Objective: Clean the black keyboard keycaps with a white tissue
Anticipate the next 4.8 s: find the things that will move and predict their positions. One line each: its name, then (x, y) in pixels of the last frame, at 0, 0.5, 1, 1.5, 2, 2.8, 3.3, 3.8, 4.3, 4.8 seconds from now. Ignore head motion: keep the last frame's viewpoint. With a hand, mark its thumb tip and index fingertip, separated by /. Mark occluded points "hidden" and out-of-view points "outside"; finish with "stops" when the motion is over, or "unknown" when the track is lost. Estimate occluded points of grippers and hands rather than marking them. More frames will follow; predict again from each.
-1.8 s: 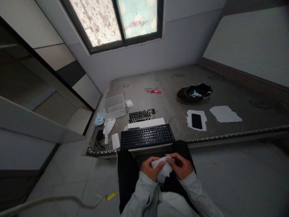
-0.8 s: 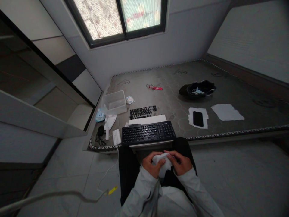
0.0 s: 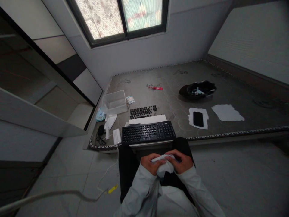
white tissue: (164, 164) (165, 162) (164, 163) (163, 161) (162, 164) (160, 163) (160, 163) (156, 157) (160, 162) (160, 162)
long black keycap: hidden hidden hidden hidden hidden (164, 154) (163, 154) (169, 159) stops
left hand: (164, 161)/(162, 159) (160, 156)/(164, 154) (160, 156)/(161, 155) (159, 155)/(160, 152) (159, 153)/(161, 159) (157, 153)/(159, 158) (154, 151)/(157, 154) (149, 149)/(154, 149) (162, 158)/(161, 155) (162, 159)/(162, 157)

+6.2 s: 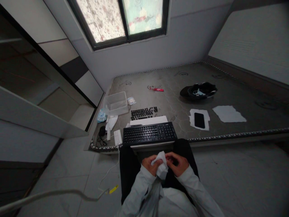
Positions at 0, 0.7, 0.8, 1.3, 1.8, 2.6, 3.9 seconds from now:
white tissue: (161, 164) (160, 160) (159, 158) (152, 149) (158, 155) (153, 150) (153, 155)
long black keycap: (171, 160) (169, 157) (169, 156) (168, 152) (166, 153) (164, 154) (161, 152)
left hand: (161, 160)/(163, 160) (160, 159)/(158, 156) (159, 157)/(157, 154) (146, 145)/(149, 146) (158, 153)/(158, 154) (147, 147)/(149, 147) (152, 152)/(153, 152)
right hand: (167, 161)/(164, 158) (165, 158)/(163, 157) (165, 156)/(162, 155) (167, 148)/(166, 148) (162, 154)/(163, 155) (165, 150)/(165, 150) (161, 153)/(162, 151)

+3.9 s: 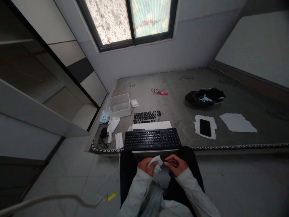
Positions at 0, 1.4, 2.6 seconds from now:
white tissue: (156, 164) (156, 153) (165, 168)
long black keycap: (165, 162) (158, 152) hidden
left hand: (156, 161)/(156, 161) (151, 150)/(158, 149) (165, 163)/(163, 160)
right hand: (165, 162)/(166, 161) (159, 151)/(158, 150) (173, 169)/(168, 164)

